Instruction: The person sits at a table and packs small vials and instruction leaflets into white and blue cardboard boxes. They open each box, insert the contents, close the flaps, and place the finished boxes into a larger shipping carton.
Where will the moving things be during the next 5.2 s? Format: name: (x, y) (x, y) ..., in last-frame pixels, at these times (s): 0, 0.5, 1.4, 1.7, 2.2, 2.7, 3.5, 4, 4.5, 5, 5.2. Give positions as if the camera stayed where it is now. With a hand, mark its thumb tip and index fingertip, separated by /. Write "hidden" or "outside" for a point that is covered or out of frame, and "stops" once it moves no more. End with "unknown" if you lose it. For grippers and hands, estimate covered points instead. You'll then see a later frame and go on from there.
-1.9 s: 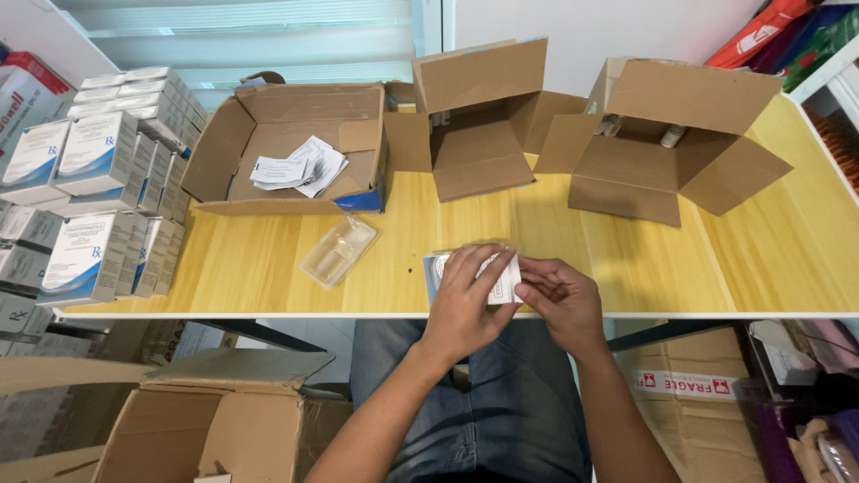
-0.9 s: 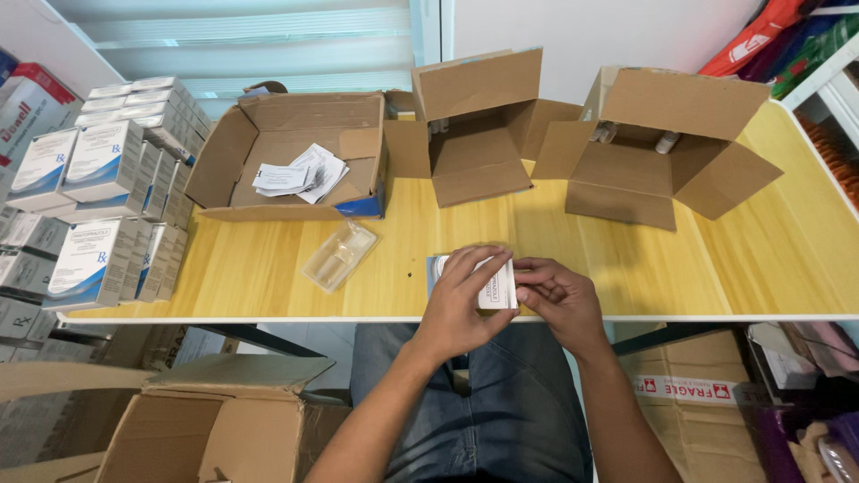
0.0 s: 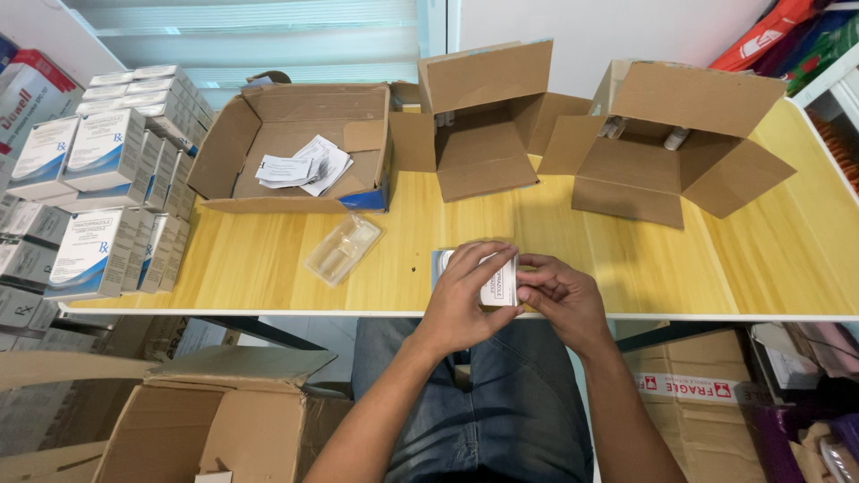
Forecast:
white and blue medicine box: (475, 276) (475, 277) (476, 274) (492, 263) (469, 270) (467, 268) (468, 263) stops
left hand: (515, 310)/(514, 250) (520, 305)/(514, 250) (522, 302)/(515, 242) (494, 303)/(471, 229) (468, 303)/(434, 231) (466, 300)/(431, 238) (453, 307)/(431, 248) (452, 308)/(433, 251) stops
right hand: (522, 292)/(520, 277) (522, 297)/(523, 271) (516, 284)/(520, 257) (530, 270)/(531, 249) (511, 276)/(530, 250) (488, 286)/(506, 241) (494, 274)/(506, 237) stops

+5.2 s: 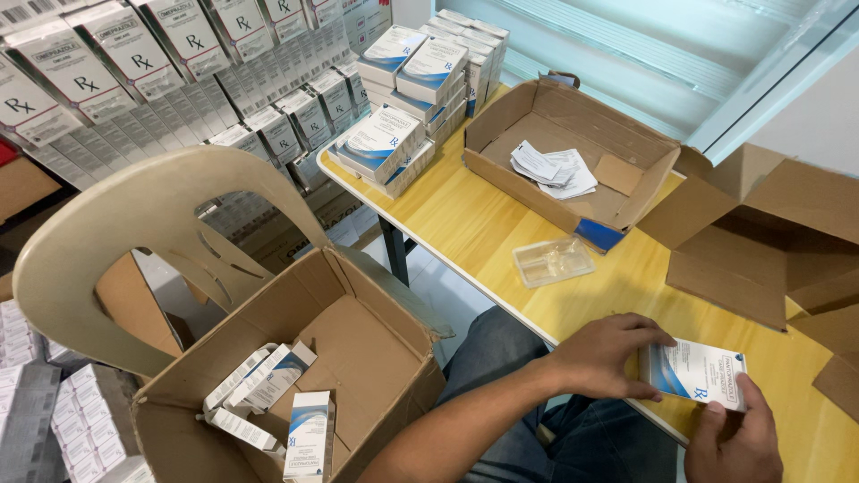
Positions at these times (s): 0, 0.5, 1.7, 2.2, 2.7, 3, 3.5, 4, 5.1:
white and blue medicine box: (694, 372) (696, 373) (700, 378) (702, 380) (695, 369) (663, 360) (506, 247) (471, 212) (474, 204)
white and blue medicine box: (380, 138) (380, 138) (380, 138) (380, 138) (380, 138) (380, 138) (380, 138) (384, 134) (354, 120)
left hand: (655, 402)/(671, 344) (657, 403)/(673, 346) (659, 406)/(676, 349) (660, 405)/(680, 347) (661, 408)/(663, 340) (632, 414)/(623, 329) (482, 330)/(457, 249) (390, 165)/(338, 127) (468, 246)/(434, 194)
right hand: (713, 403)/(745, 383) (713, 403)/(747, 385) (718, 409)/(753, 384) (722, 412)/(769, 396) (705, 406)/(761, 390) (707, 399)/(744, 392) (488, 273)/(538, 230) (456, 233)/(502, 188) (453, 233)/(513, 189)

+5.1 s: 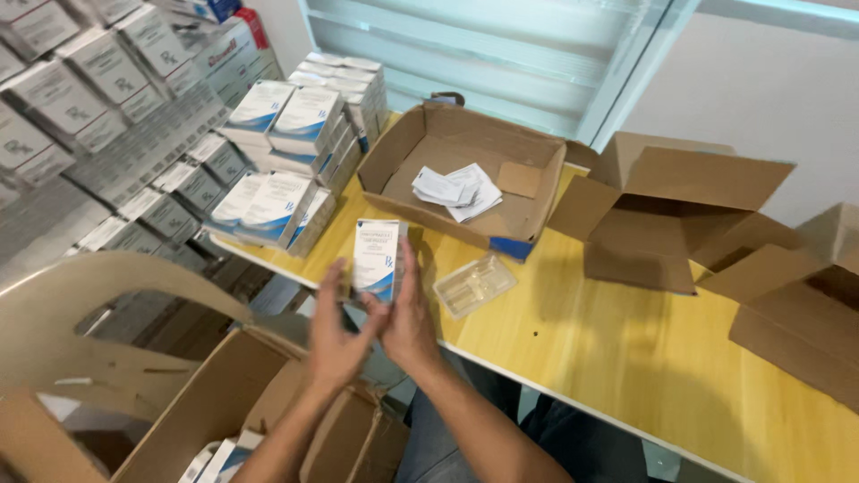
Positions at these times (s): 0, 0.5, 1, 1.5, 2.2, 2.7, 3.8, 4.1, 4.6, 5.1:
white and blue medicine box: (378, 260) (338, 245) (233, 194) (256, 195) stops
clear plastic tray: (474, 284) (474, 284) (474, 284) (474, 284) (495, 317) (528, 327) (491, 284) (478, 293) (484, 301) (484, 301)
left hand: (383, 305)/(336, 262) (351, 276)/(291, 242) (238, 208)/(197, 193) (361, 266)/(312, 227) (496, 343)/(483, 279) (542, 357)/(535, 305) (488, 315)/(463, 279) (471, 368)/(452, 325) outside/(290, 472) outside/(261, 475)
right hand: (365, 297)/(410, 239) (373, 319)/(381, 262) (368, 322)/(366, 278) (391, 333)/(379, 315) (506, 342)/(509, 331) (542, 370)/(550, 362) (504, 309)/(510, 289) (477, 328)/(482, 311) outside/(271, 475) outside

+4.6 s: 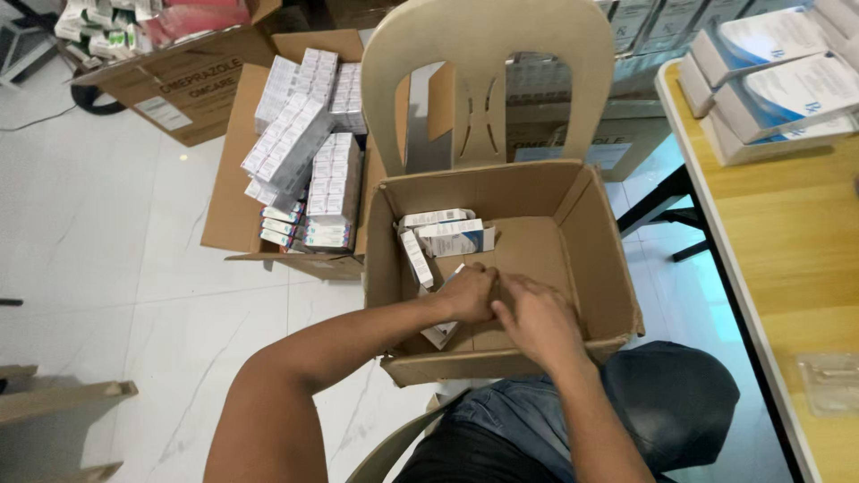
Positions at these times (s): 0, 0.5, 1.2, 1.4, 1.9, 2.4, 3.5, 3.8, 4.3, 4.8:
white and blue medicine box: (446, 311) (443, 288) (563, 273) (688, 361) outside outside outside outside outside outside
left hand: (491, 310)/(493, 276) (463, 291)/(467, 255) (530, 230)/(517, 216) (608, 297)/(619, 261) outside outside outside outside outside outside
right hand: (494, 304)/(504, 271) (475, 309)/(488, 278) (551, 309)/(602, 251) (658, 400)/(748, 355) outside outside outside outside outside outside

